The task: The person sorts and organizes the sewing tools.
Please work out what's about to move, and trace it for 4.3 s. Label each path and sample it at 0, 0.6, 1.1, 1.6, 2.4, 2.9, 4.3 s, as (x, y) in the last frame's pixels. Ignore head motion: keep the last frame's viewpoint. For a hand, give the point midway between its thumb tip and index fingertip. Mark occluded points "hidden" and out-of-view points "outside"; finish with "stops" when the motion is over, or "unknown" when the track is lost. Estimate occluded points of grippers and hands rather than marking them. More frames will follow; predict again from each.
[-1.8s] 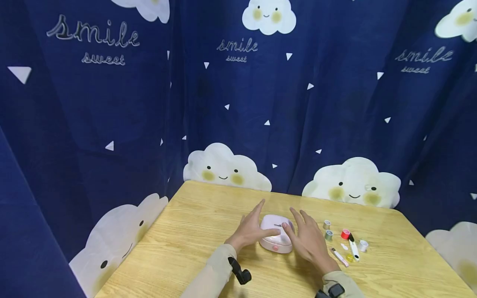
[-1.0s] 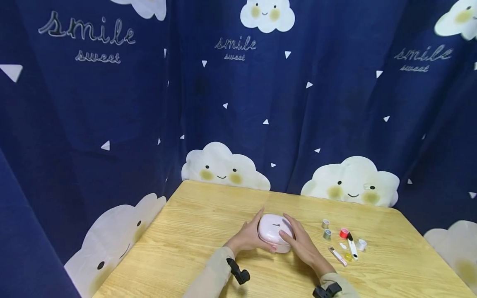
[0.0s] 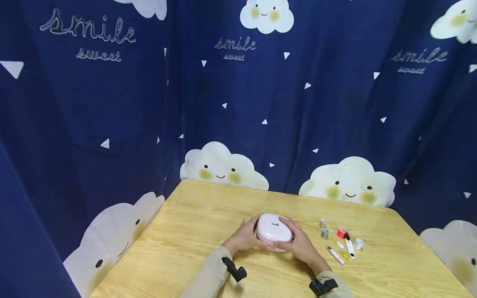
right hand: (278, 229) (277, 230) (278, 229) (276, 229) (278, 227) (280, 223) (286, 213)

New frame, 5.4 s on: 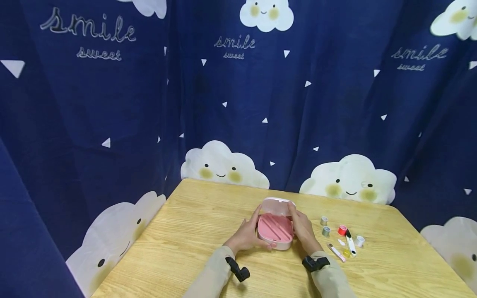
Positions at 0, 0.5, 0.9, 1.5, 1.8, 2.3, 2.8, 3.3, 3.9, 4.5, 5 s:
right hand: (291, 207) (293, 205) (294, 205) (296, 206) (295, 207) (294, 210) (293, 213) (293, 210) (293, 210) (284, 217) (274, 223)

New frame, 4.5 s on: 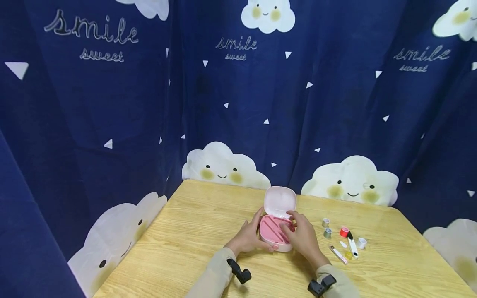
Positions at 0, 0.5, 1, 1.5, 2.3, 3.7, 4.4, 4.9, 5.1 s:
pink divided insert tray: (275, 229) (273, 229) (273, 228) (273, 228) (273, 229) (282, 227) (300, 228) (309, 233) (310, 235)
right hand: (285, 218) (276, 224) (274, 230) (274, 230) (274, 229) (286, 227) (304, 229) (312, 234) (313, 236)

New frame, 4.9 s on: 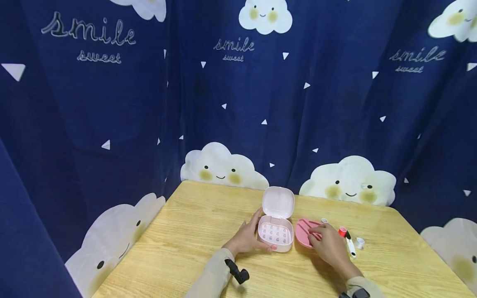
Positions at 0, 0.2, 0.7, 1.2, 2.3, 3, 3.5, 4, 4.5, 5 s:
pink divided insert tray: (307, 233) (308, 235) (305, 239) (304, 242) stops
right hand: (310, 234) (311, 236) (308, 241) (307, 243) (307, 243) (307, 245) (307, 246) (307, 246) (306, 245) (305, 242)

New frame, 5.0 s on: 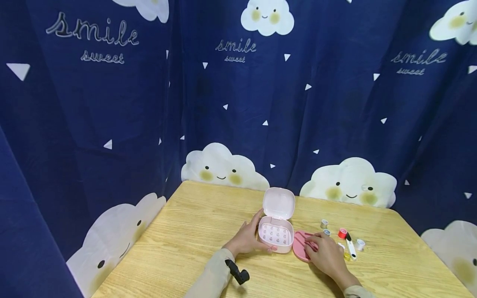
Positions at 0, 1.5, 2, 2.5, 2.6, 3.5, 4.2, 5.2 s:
right hand: (306, 243) (322, 223) (327, 226) (326, 228) (326, 228) (327, 229) (329, 227) (324, 223)

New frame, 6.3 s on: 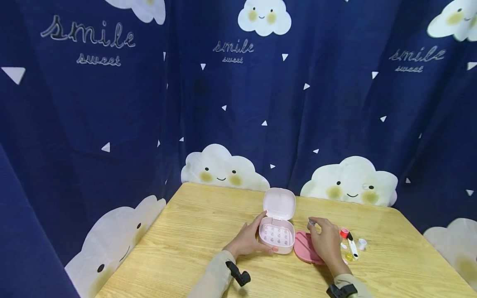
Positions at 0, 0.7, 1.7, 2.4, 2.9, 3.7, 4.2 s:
grey-green thread spool: (311, 223) (297, 221) (289, 223) (286, 226) stops
right hand: (311, 221) (297, 219) (289, 221) (286, 226) stops

